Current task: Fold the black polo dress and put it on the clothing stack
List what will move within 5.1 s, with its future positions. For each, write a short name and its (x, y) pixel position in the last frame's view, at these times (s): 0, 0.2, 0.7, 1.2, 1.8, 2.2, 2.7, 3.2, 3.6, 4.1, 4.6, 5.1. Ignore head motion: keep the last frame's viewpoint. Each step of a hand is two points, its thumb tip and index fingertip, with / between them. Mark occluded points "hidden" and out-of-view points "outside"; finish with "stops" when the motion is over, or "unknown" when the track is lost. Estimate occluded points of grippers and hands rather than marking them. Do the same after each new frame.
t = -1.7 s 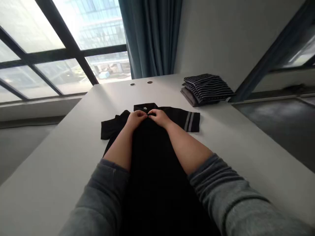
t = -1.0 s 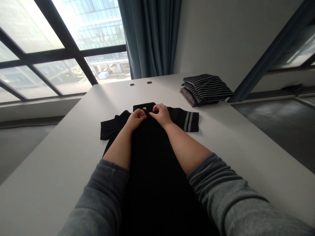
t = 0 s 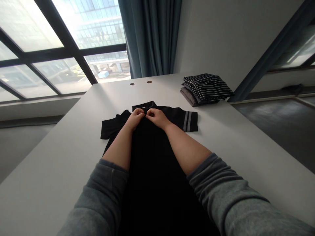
right hand: (146, 117)/(147, 117) (151, 112)/(149, 109) (152, 113)/(149, 112) (149, 113)/(147, 112) (148, 114)/(147, 113) (149, 113)/(147, 111) (149, 114)/(147, 112) stops

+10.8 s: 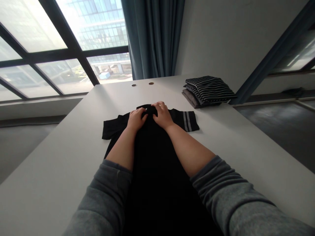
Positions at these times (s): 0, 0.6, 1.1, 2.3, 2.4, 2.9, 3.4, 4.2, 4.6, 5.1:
black polo dress: (157, 168) (158, 170) (157, 169) (155, 161) (156, 162) (155, 163) (156, 163) (153, 170) (152, 170) (158, 168)
left hand: (147, 115)/(147, 111) (146, 111)/(148, 108) (141, 110)/(146, 103) (138, 106)/(138, 100) (137, 106)/(137, 101) (140, 109)/(140, 111) (146, 113)/(143, 108) (112, 128)/(112, 121) (118, 121)/(116, 120) (139, 114)/(135, 109)
right hand: (155, 115)/(152, 106) (156, 114)/(154, 113) (159, 108)/(158, 104) (157, 105)/(157, 99) (157, 105)/(157, 102) (155, 106)/(156, 107) (154, 109)/(157, 103) (182, 119)/(181, 114) (179, 115)/(180, 111) (163, 113)/(165, 106)

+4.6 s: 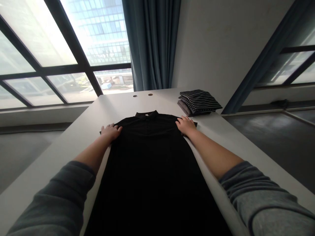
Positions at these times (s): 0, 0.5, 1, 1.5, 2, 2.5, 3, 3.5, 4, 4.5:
black polo dress: (152, 172) (157, 171) (154, 172) (155, 185) (155, 185) (155, 185) (153, 171) (152, 169) stops
left hand: (122, 127)/(120, 126) (141, 121)/(137, 116) (134, 160)/(137, 148) (116, 219)/(118, 193) (115, 227)/(117, 200) (101, 139)/(98, 138) (109, 133)/(104, 131) stops
right hand: (175, 121)/(176, 118) (161, 120)/(163, 114) (171, 151)/(169, 138) (191, 216)/(184, 186) (198, 217)/(189, 190) (193, 125)/(197, 127) (193, 123)/(195, 122) (188, 119)/(187, 111) (163, 138)/(159, 130) (170, 130)/(171, 123)

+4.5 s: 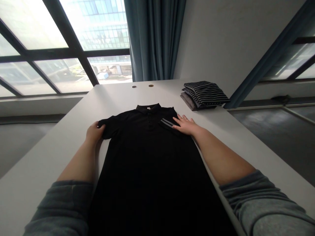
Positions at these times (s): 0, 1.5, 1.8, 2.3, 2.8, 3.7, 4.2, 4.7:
black polo dress: (153, 166) (154, 166) (155, 165) (155, 164) (156, 171) (150, 179) (146, 178) (158, 182)
left hand: (105, 125)/(103, 124) (132, 130)/(129, 122) (133, 129)/(130, 121) (135, 131)/(134, 122) (135, 131)/(135, 122) (87, 230)/(85, 225) outside outside
right hand: (172, 125)/(173, 118) (169, 120)/(169, 114) (164, 127)/(162, 118) (163, 128)/(162, 119) (164, 126)/(162, 119) (122, 125)/(122, 124) (117, 129)/(119, 124) (131, 120)/(130, 120)

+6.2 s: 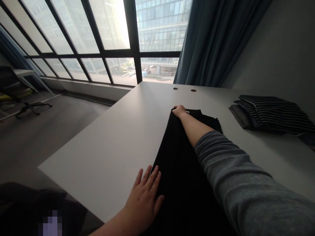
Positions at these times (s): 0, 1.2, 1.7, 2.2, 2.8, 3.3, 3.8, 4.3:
black polo dress: (187, 172) (189, 172) (189, 178) (190, 175) (180, 172) (181, 172) (181, 176) (179, 171)
left hand: (161, 195)/(163, 173) (159, 193)/(160, 171) outside outside (202, 232)/(210, 233) outside outside (232, 229)/(222, 191)
right hand: (173, 111)/(173, 109) (181, 109)/(183, 103) (216, 123)/(213, 118) unknown

